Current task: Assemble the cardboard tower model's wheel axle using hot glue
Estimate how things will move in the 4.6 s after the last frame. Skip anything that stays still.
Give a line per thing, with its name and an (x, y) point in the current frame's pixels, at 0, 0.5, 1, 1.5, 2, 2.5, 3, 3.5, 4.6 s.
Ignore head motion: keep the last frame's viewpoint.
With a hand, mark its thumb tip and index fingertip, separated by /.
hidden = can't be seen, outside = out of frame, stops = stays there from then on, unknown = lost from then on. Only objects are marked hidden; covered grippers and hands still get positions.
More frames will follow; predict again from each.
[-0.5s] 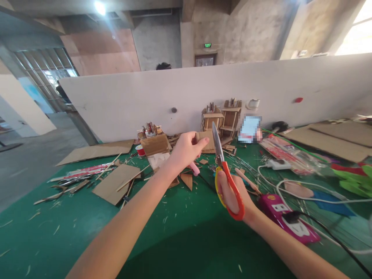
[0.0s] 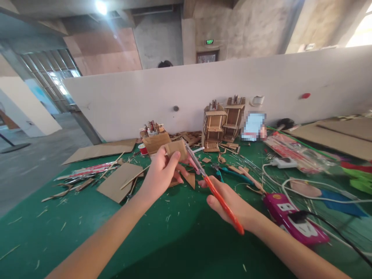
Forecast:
orange and yellow scissors: (207, 179) (199, 177) (201, 178) (201, 180) (203, 180) (204, 180) (203, 181) (201, 179) (205, 179)
small brown cardboard piece: (177, 150) (175, 154) (176, 154) (176, 154) (178, 154) (179, 156) (179, 157) (178, 157) (179, 160)
left hand: (183, 151)/(179, 151) (180, 156)/(176, 162) (179, 155)/(177, 160) (181, 155)/(179, 160) (182, 156)/(179, 161) (182, 157)/(181, 161) (182, 159)/(177, 166) (181, 158)/(176, 165) (183, 161)/(179, 168)
right hand: (205, 196)/(207, 194) (195, 190)/(200, 194) (200, 195)/(200, 193) (197, 195)/(205, 195) (199, 196)/(204, 196) (198, 194)/(207, 197) (198, 196)/(207, 198) (196, 193)/(206, 192) (202, 196)/(199, 173)

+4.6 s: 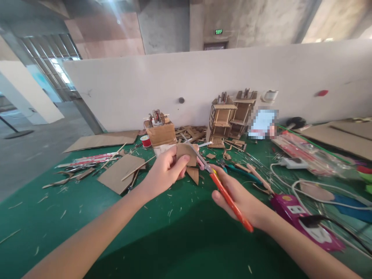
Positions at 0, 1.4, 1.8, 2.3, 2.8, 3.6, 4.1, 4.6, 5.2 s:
left hand: (191, 155)/(186, 162) (191, 158)/(180, 175) (190, 163)/(179, 174) (195, 158)/(190, 163) (196, 156)/(183, 171) (195, 158)/(189, 171) (194, 160)/(188, 170) (193, 163)/(188, 171) (196, 161)/(192, 167)
right hand: (209, 193)/(206, 169) (206, 193)/(203, 184) (214, 202)/(202, 178) (207, 191)/(204, 177) unknown

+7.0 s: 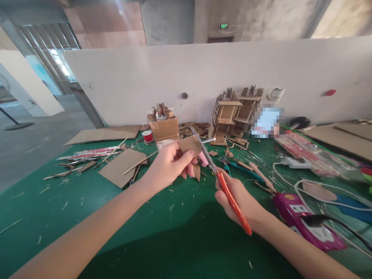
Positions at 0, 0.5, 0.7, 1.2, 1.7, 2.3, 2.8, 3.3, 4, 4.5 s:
small brown cardboard piece: (190, 146) (190, 148) (191, 148) (189, 151) (191, 148) (190, 150) (188, 150) (190, 150) (191, 151) (187, 154)
left hand: (196, 151)/(195, 159) (199, 153)/(197, 162) (197, 154)/(196, 163) (195, 159)/(193, 167) (197, 151)/(192, 166) (198, 155)/(189, 168) (195, 153)/(188, 166) (197, 154)/(184, 168) (198, 155)/(194, 169) (193, 160)/(180, 170)
right hand: (211, 190)/(207, 174) (209, 187)/(210, 178) (211, 188)/(211, 182) (211, 188)/(211, 183) (218, 192)/(208, 178) (211, 186)/(214, 185) (216, 198)/(205, 173) (211, 188)/(209, 181) (212, 188)/(213, 186) (218, 202)/(207, 178)

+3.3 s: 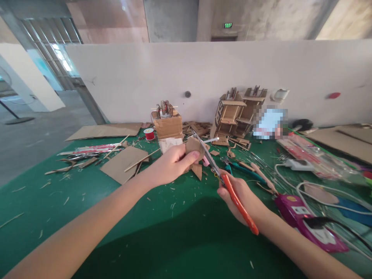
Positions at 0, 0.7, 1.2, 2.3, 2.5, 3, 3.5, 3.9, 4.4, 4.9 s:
left hand: (202, 153)/(188, 166) (203, 154)/(198, 168) (197, 159)/(184, 168) (200, 153)/(192, 163) (202, 151)/(195, 162) (200, 151)/(195, 166) (201, 153)/(193, 169) (198, 153)/(188, 169) (197, 157)/(184, 169) (202, 152)/(197, 166)
right hand: (214, 187)/(212, 180) (215, 188)/(216, 186) (222, 201)/(210, 177) (226, 199)/(219, 195) (223, 196)/(218, 189) (220, 194)/(215, 185) (219, 191)/(217, 188) (225, 199)/(216, 192) (223, 201)/(208, 173) (217, 193)/(215, 187)

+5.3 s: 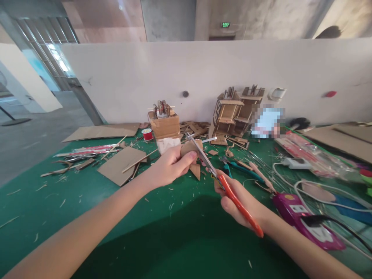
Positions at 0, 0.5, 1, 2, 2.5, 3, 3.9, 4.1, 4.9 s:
small brown cardboard piece: (191, 150) (193, 151) (193, 156) (195, 157) (195, 155) (195, 155) (194, 156) (190, 157) (193, 152)
left hand: (198, 152)/(189, 167) (200, 156)/(190, 169) (200, 159)/(197, 173) (205, 160)/(200, 176) (203, 160)/(207, 168) (204, 157)/(206, 169) (201, 159)/(197, 174) (199, 159)/(189, 174) (200, 151)/(196, 166)
right hand: (221, 202)/(221, 195) (213, 193)/(213, 188) (214, 203)/(206, 165) (218, 197)/(210, 184) (221, 198)/(210, 186) (218, 199)/(213, 189) (218, 199)/(214, 193) (224, 209)/(205, 180) (220, 207)/(208, 169)

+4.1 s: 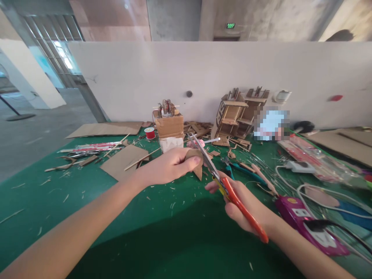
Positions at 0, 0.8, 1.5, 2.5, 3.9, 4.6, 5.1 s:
orange and yellow scissors: (221, 179) (223, 176) (221, 176) (223, 173) (227, 171) stops
small brown cardboard piece: (194, 157) (198, 152) (203, 160) (197, 146) (194, 145) (189, 143) (188, 146)
left hand: (204, 159)/(193, 173) (205, 151)/(200, 166) (209, 160)/(201, 173) (204, 150)/(201, 162) (201, 150)/(202, 152) (195, 144)/(194, 134) (190, 142)/(188, 135)
right hand: (227, 210)/(208, 181) (224, 207)/(211, 170) (218, 194)/(211, 183) (216, 201)/(212, 167) (220, 184)/(213, 173) (223, 186)/(214, 170) (222, 184)/(213, 173)

